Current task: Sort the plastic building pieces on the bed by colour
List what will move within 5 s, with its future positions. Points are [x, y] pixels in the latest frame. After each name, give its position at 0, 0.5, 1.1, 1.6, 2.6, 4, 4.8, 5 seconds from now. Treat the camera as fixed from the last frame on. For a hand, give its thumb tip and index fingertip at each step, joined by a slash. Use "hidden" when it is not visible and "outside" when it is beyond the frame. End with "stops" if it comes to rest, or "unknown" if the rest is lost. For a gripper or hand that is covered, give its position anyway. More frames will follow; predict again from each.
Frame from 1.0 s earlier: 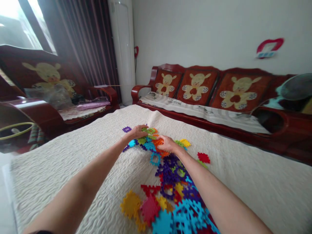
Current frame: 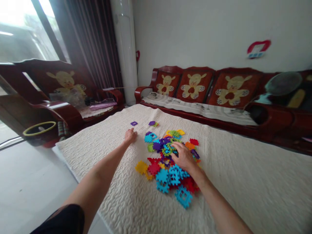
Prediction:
pile of colourful plastic building pieces: [171, 162] [169, 164] [175, 167] [174, 167] [173, 167] [179, 153] [184, 155] [183, 155]
purple open frame piece: [132, 134] [150, 134] [173, 138] hidden hidden hidden hidden hidden
purple window piece: [134, 123] [134, 123] [134, 123] [135, 124] [155, 132] hidden hidden hidden
solid purple square piece: [152, 123] [152, 123] [152, 123] [152, 123] [158, 130] hidden hidden hidden
left hand: [146, 131]/[143, 129] [149, 134]/[151, 132] [169, 139]/[171, 137] [137, 126]/[137, 123] [155, 134]/[156, 133] [168, 171]/[168, 155] [168, 135]/[166, 134] [167, 134]/[164, 134]
right hand: [173, 152]/[169, 146] [150, 149]/[151, 133] [176, 149]/[174, 145] [165, 136]/[164, 130] [158, 133]/[157, 131] [188, 178]/[192, 163] [207, 172]/[207, 163] [207, 171]/[205, 164]

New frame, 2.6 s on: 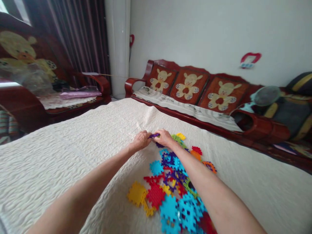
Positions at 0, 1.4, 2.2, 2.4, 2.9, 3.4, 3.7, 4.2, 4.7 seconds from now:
pile of colourful plastic building pieces: [173, 182] [180, 164] [185, 166] [183, 165] [183, 169] [179, 169] [181, 170] [187, 174] [185, 170]
left hand: [151, 139]/[152, 137] [170, 191]/[170, 170] [169, 143]/[166, 140] [167, 140]/[163, 139] [177, 134]/[174, 137] [184, 138]/[180, 137] [185, 142]/[183, 143] [200, 154]/[196, 153] [160, 155]/[156, 150]
right hand: [155, 138]/[153, 135] [196, 203]/[202, 183] [219, 194]/[216, 181] [218, 192]/[214, 181] [222, 194]/[219, 184] [220, 195]/[218, 185] [220, 195]/[219, 185] [221, 193]/[219, 183] [219, 191]/[215, 182]

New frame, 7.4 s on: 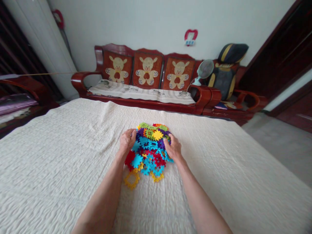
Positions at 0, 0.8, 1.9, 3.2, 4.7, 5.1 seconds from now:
left hand: [136, 131]/[137, 133] [133, 129]/[134, 128] [134, 128]/[136, 129] [135, 128]/[137, 129] [128, 132]/[130, 132] [125, 151]/[127, 147]
right hand: [165, 139]/[167, 135] [161, 136]/[158, 131] [154, 133]/[153, 130] [157, 128]/[160, 130] [177, 159]/[177, 151] [173, 158]/[171, 150]

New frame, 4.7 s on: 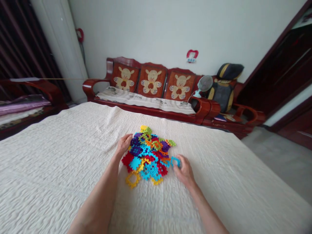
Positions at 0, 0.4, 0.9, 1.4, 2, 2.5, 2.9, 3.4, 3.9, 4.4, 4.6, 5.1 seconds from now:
left hand: [132, 134]/[133, 135] [129, 151]/[130, 148] [142, 176]/[137, 157] [142, 171]/[140, 157] [150, 158]/[151, 154] [145, 158]/[148, 150] [149, 161]/[152, 155] [145, 161]/[147, 157] [152, 165]/[153, 161] [129, 140]/[132, 138] [130, 138]/[132, 137] [125, 135]/[127, 133]
right hand: [176, 163]/[176, 155] [173, 161]/[171, 154] [161, 175]/[166, 159] [160, 174]/[163, 161] [160, 174]/[162, 161] [159, 174]/[162, 161] [159, 174]/[162, 161] stops

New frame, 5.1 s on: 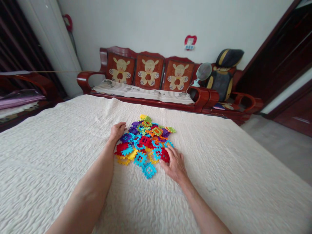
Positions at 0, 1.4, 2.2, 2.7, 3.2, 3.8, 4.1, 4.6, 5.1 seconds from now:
solid orange square piece: hidden hidden hidden hidden [167, 127] [184, 134] [183, 134] [201, 133] [202, 133]
left hand: [124, 126]/[126, 124] [130, 126]/[133, 125] [130, 126]/[133, 126] [130, 127]/[133, 126] [131, 126]/[133, 126] [130, 127]/[130, 127] stops
right hand: [162, 160]/[164, 149] [164, 159]/[166, 149] [161, 138]/[160, 131] [166, 135]/[163, 126] [172, 129]/[170, 127] [182, 133]/[187, 129] [182, 135]/[185, 132] [199, 134]/[205, 130] [201, 134]/[205, 130]

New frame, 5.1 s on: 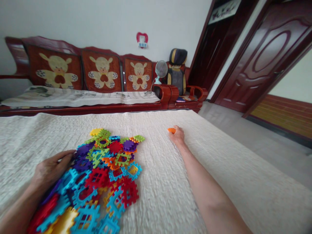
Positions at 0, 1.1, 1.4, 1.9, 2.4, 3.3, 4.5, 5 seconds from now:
solid orange square piece: [172, 131] [171, 129] [170, 130] [169, 129] [167, 131] [166, 129] stops
right hand: [171, 132]/[174, 126] [171, 132]/[173, 128] [171, 131]/[173, 128] [168, 131]/[171, 128] [167, 132]/[169, 128] [166, 131]/[168, 128] [147, 135]/[144, 132] [139, 142]/[135, 142]

